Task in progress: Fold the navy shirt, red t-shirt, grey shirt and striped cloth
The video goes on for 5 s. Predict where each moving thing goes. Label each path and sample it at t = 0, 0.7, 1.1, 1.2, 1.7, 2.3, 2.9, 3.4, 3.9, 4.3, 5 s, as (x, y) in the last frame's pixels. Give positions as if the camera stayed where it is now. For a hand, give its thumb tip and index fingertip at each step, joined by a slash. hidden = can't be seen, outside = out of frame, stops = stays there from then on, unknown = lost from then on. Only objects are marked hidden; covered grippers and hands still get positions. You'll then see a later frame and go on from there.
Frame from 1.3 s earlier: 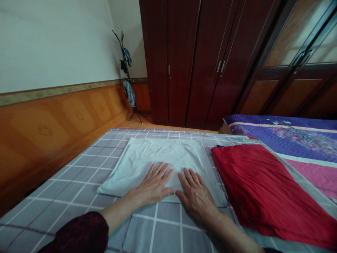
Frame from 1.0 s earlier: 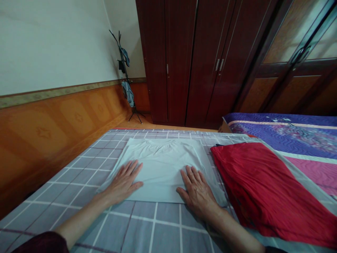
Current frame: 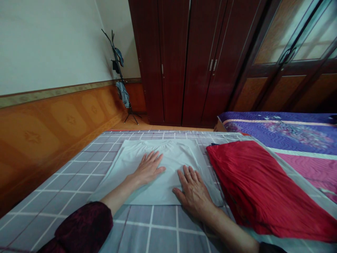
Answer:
light grey shirt: (159, 171) (159, 171) (159, 171) (159, 171) (156, 172) (154, 172) (156, 172) (146, 172) (140, 170) (140, 172) (137, 173)
left hand: (166, 168)/(164, 156) (194, 170)/(194, 163) (195, 174)/(193, 162) (195, 174)/(193, 162) (194, 174)/(193, 162) (183, 170)/(185, 158) (118, 153)/(121, 150) (117, 147)/(126, 150) (120, 151)/(125, 147) (124, 151)/(129, 142) (122, 152)/(129, 142)
right hand: (175, 188)/(178, 172) (186, 185)/(185, 174) (220, 195)/(211, 185) (223, 199)/(214, 190) (222, 203)/(224, 208) (216, 197)/(224, 187) (203, 186)/(206, 189) (178, 159)/(178, 161) (108, 186)/(107, 183) (103, 193)/(96, 192) (106, 190)/(99, 192)

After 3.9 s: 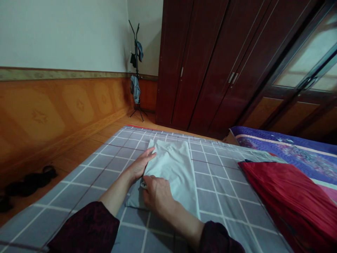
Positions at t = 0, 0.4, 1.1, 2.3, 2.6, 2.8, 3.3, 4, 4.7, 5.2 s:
light grey shirt: (170, 176) (171, 178) (168, 178) (166, 175) (165, 177) (165, 177) (167, 177) (169, 175) (168, 177) (179, 182)
left hand: (158, 154)/(157, 149) (160, 154)/(161, 144) (154, 154)/(159, 144) (159, 155)/(160, 146) (168, 161)/(167, 150) (164, 183)/(166, 167) (139, 203)/(148, 187) (134, 201)/(146, 189) (134, 208)/(145, 193) (148, 225)/(161, 224)
right hand: (148, 191)/(145, 187) (144, 199)/(137, 197) (145, 195)/(139, 197) (162, 219)/(159, 220) (191, 218)/(187, 219) (194, 219)/(189, 219) (198, 215)/(195, 222) (204, 209)/(198, 207) (205, 216)/(191, 205) (217, 201)/(212, 204)

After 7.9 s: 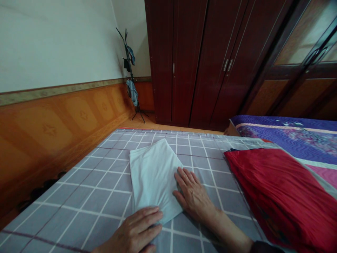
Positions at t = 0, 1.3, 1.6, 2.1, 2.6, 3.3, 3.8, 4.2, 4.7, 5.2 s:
left hand: (150, 241)/(163, 232) (171, 203)/(173, 167) (179, 205)/(181, 170) (180, 174)/(184, 164) (170, 155)/(171, 146) (162, 164)/(163, 152) (154, 160)/(152, 149) (155, 190)/(161, 159) (141, 180)/(148, 153) (140, 161)/(139, 151)
right hand: (181, 186)/(180, 172) (178, 194)/(177, 176) stops

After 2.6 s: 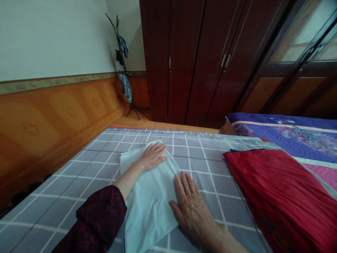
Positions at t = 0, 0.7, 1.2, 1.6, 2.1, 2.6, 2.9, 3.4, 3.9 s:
left hand: (166, 158)/(167, 147) (157, 167)/(158, 154) (148, 164)/(145, 150) (149, 199)/(156, 162) (133, 187)/(142, 155) (132, 165)/(131, 153) (132, 158)/(128, 154) (134, 158)/(132, 156) (136, 157)/(136, 153)

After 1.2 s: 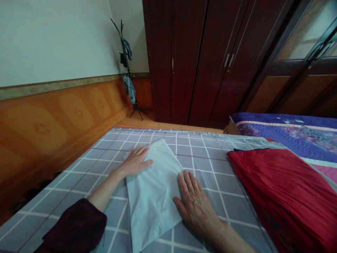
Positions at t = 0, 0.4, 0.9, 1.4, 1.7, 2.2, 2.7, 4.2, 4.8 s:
light grey shirt: (155, 190) (155, 190) (155, 190) (154, 191) (154, 191) (153, 191) (153, 190) (156, 193) (158, 198)
left hand: (152, 162)/(150, 149) (154, 195)/(160, 161) (139, 184)/(146, 154) (137, 163)/(136, 152) (137, 156)/(133, 153) (138, 157)/(136, 154) (141, 156)/(141, 152) (145, 160)/(151, 151) (148, 158)/(150, 148)
right hand: (179, 197)/(179, 177) (179, 197)/(179, 176) (179, 196)/(179, 176) (178, 197)/(178, 177) (179, 196)/(179, 177) (178, 195)/(179, 177) (179, 195)/(180, 177) (183, 188)/(187, 181) (190, 183)/(189, 185)

